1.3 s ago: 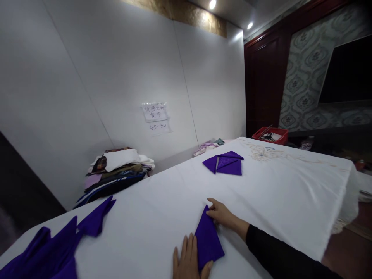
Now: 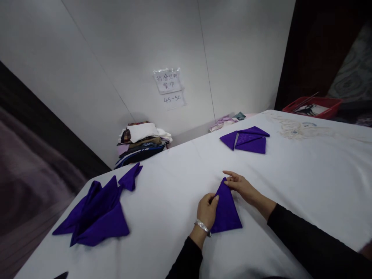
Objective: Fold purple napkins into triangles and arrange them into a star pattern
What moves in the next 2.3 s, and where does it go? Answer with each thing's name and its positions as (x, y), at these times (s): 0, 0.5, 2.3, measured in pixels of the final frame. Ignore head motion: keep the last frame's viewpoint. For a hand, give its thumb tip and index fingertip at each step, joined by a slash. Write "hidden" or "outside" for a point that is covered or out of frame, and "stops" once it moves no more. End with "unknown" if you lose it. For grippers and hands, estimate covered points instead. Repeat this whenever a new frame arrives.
purple cloth napkin: (226, 211) (229, 211) (245, 200)
right hand: (225, 182)/(222, 173) (226, 182)/(223, 172) (243, 178)/(243, 181)

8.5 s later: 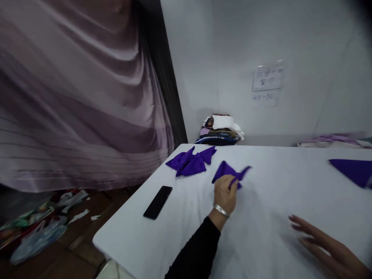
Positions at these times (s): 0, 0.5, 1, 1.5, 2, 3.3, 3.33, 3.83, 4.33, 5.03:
purple cloth napkin: (229, 174) (270, 208) (276, 232) (285, 236) (285, 237) (302, 235) (304, 236) (308, 231) (299, 233) (308, 239)
left hand: (233, 182)/(236, 179) (261, 192)/(266, 190) (251, 193)/(256, 194) (243, 202)/(239, 197) (240, 198)/(241, 195) (294, 249)/(294, 245) (298, 257)/(295, 250) outside (240, 224)/(241, 225) (250, 206)/(249, 210)
right hand: (297, 238)/(289, 212) (293, 209)/(306, 197) (314, 226)/(310, 224) (328, 229)/(326, 231) (331, 228)/(326, 229) (371, 223)/(365, 220) outside outside outside outside/(311, 241)

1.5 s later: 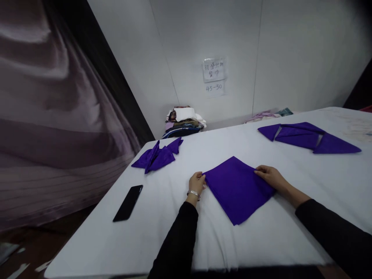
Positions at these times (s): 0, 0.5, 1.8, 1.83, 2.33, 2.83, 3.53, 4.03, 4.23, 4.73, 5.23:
purple cloth napkin: (237, 188) (237, 188) (244, 182) (245, 182) (248, 179) (243, 182) (245, 182) (245, 190) (239, 183) (238, 178) (240, 178)
left hand: (206, 175)/(203, 173) (203, 173)/(204, 171) (236, 190)/(236, 188) (237, 194)/(237, 191) (243, 205)/(245, 209) (201, 189)/(204, 190) (203, 172)/(204, 176) (205, 197)/(198, 186) (194, 161)/(191, 161) (197, 153)/(196, 148) (190, 204)/(199, 195)
right hand: (255, 172)/(255, 174) (255, 170)/(254, 172) (270, 159)/(268, 159) (273, 158)/(271, 158) (278, 158)/(277, 156) (277, 159)/(277, 158) (254, 199)/(241, 180) (299, 179)/(290, 177) (278, 145)/(274, 146) (261, 146)/(254, 140) (307, 199)/(293, 187)

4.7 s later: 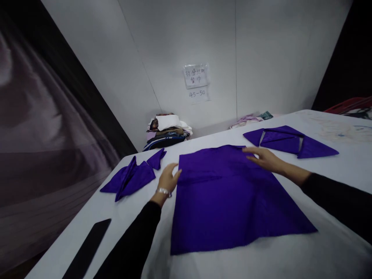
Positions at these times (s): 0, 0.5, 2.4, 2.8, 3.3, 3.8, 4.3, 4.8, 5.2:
purple cloth napkin: (228, 198) (230, 197) (231, 194) (227, 196) (224, 197) (230, 196) (231, 196) (237, 195) (237, 195)
left hand: (180, 171)/(178, 165) (172, 240)/(182, 226) (183, 183)/(183, 189) (183, 184)/(182, 191) (181, 184)/(181, 188) (181, 184)/(181, 190) (183, 186)/(181, 192) stops
right hand: (248, 157)/(241, 151) (303, 216)/(286, 202) (267, 172)/(274, 175) (268, 168)/(272, 173) (269, 167)/(272, 171) (267, 165)/(271, 170) (267, 167)/(270, 170) (266, 170)/(271, 173) (266, 170)/(271, 173)

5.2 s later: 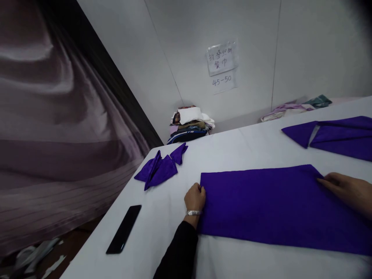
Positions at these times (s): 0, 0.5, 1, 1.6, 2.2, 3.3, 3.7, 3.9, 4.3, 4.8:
purple cloth napkin: (269, 205) (267, 205) (259, 201) (255, 202) (246, 201) (254, 201) (253, 202) (254, 202) (259, 204) (263, 203)
left hand: (202, 187)/(201, 190) (199, 188)/(198, 184) (220, 208)/(212, 191) (239, 183)/(231, 172) (209, 180)/(200, 172) (200, 203)/(199, 200) (201, 202)/(202, 206) (202, 203)/(203, 201) (207, 204)/(206, 198) (228, 219)/(220, 200)
right hand: (317, 181)/(326, 185) (321, 182)/(319, 176) (324, 228)/(311, 202) (242, 192)/(241, 175) (290, 185)/(293, 170) (337, 196)/(339, 197) (342, 197)/(339, 199) (346, 199)/(340, 199) (326, 202)/(316, 186) (309, 230)/(298, 203)

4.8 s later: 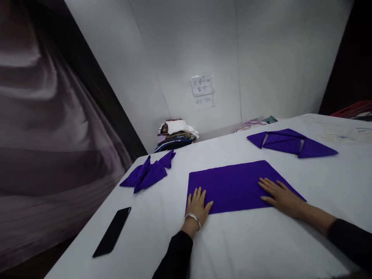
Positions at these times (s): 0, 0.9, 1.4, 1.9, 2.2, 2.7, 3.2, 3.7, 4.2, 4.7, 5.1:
purple cloth napkin: (235, 187) (227, 188) (234, 187) (237, 187) (236, 188) (233, 190) (248, 188) stops
left hand: (212, 202)/(205, 191) (213, 177)/(205, 171) (198, 187)/(193, 180) (194, 191)/(188, 187) (189, 194)/(188, 193) (189, 188)/(184, 190) (247, 164)/(244, 163) (232, 183)/(231, 180) (242, 193)/(234, 182) stops
right hand: (263, 199)/(258, 184) (248, 168)/(250, 161) (279, 175)/(278, 168) (237, 200)/(232, 184) (235, 209)/(229, 192) (236, 202)/(229, 189) (260, 166)/(249, 168) (257, 172)/(252, 170) (265, 174)/(263, 163) (267, 174)/(265, 163) (276, 178)/(276, 165)

